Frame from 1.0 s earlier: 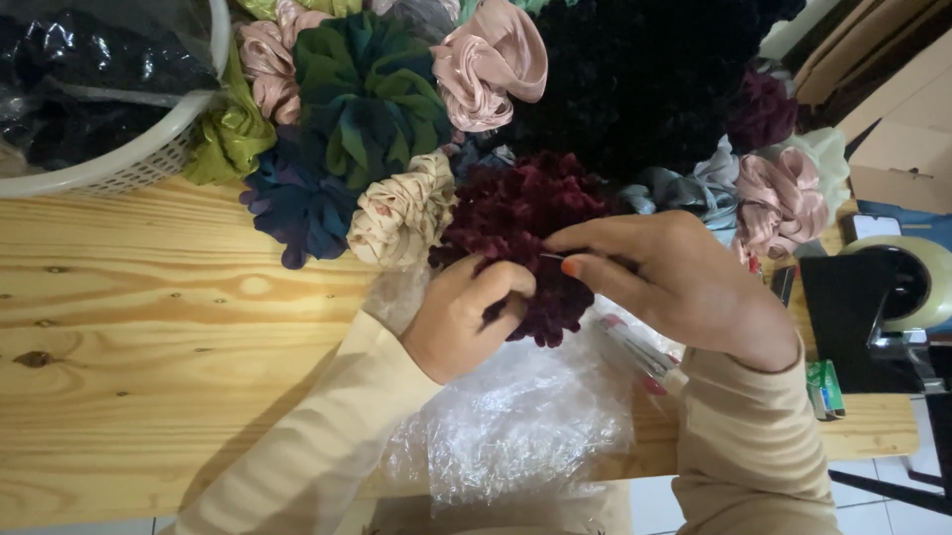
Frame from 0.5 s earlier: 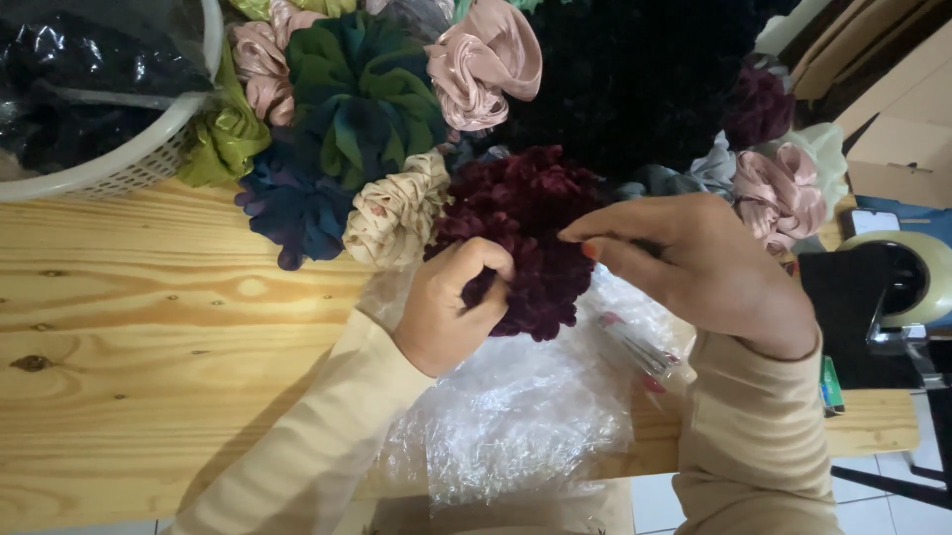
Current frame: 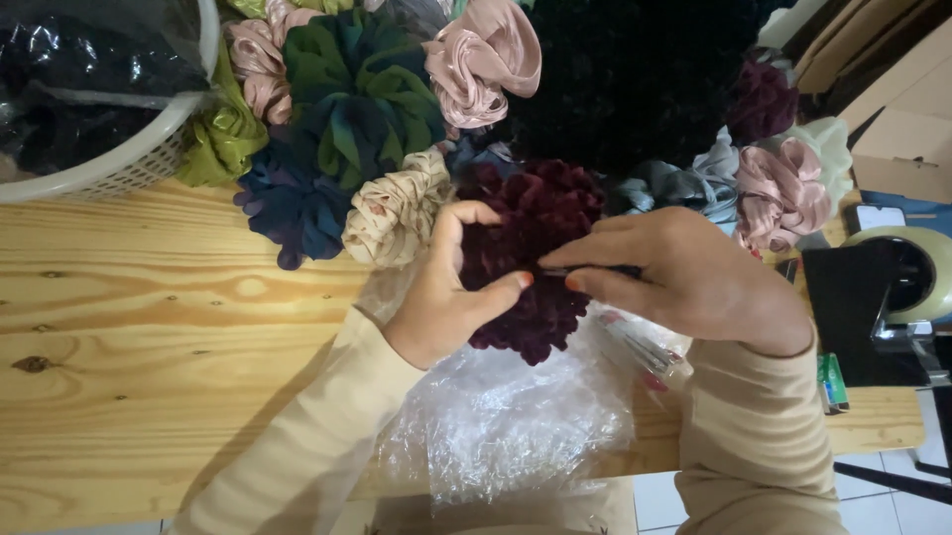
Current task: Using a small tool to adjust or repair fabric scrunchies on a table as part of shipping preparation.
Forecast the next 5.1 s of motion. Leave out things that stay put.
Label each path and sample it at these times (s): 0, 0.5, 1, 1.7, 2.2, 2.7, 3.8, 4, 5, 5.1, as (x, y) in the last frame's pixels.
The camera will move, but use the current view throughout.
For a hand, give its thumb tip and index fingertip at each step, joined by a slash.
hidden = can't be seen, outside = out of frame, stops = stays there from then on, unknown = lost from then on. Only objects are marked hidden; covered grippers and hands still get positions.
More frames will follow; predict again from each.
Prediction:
burgundy ruffled velvet scrunchie: (527, 256) (510, 229) (513, 232) (512, 232) (515, 230) (511, 234) (521, 238) (524, 218) (507, 239) (509, 245)
small black thread snips: (577, 272) (602, 239) (567, 253) (585, 254) (602, 229) (581, 267) (583, 286) (622, 229) (590, 272) (570, 265)
left hand: (524, 271)/(497, 220) (462, 244)/(467, 220) (504, 257)/(467, 250) (481, 262)/(457, 243) (478, 263)/(458, 248) (494, 254)/(455, 266) (509, 244)/(468, 246) (511, 223)/(468, 222) (499, 254)/(473, 253) (504, 261)/(476, 258)
right hand: (572, 285)/(541, 261) (590, 251)/(560, 220) (563, 265)/(531, 239) (571, 263)/(543, 249) (593, 240)/(562, 222) (570, 279)/(537, 250) (569, 306)/(526, 267) (608, 248)/(575, 211) (584, 288)/(541, 257) (562, 280)/(524, 251)

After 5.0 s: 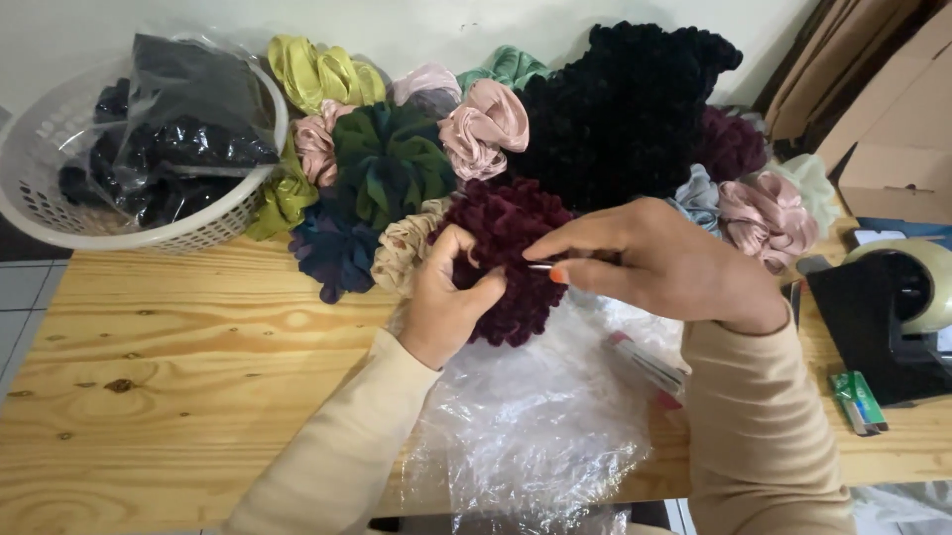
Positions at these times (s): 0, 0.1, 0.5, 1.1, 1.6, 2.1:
right hand: (560, 273)/(526, 255) (545, 272)/(514, 254) (537, 261)/(517, 254) (550, 267)/(519, 248) (560, 255)/(532, 245) (546, 282)/(508, 259)

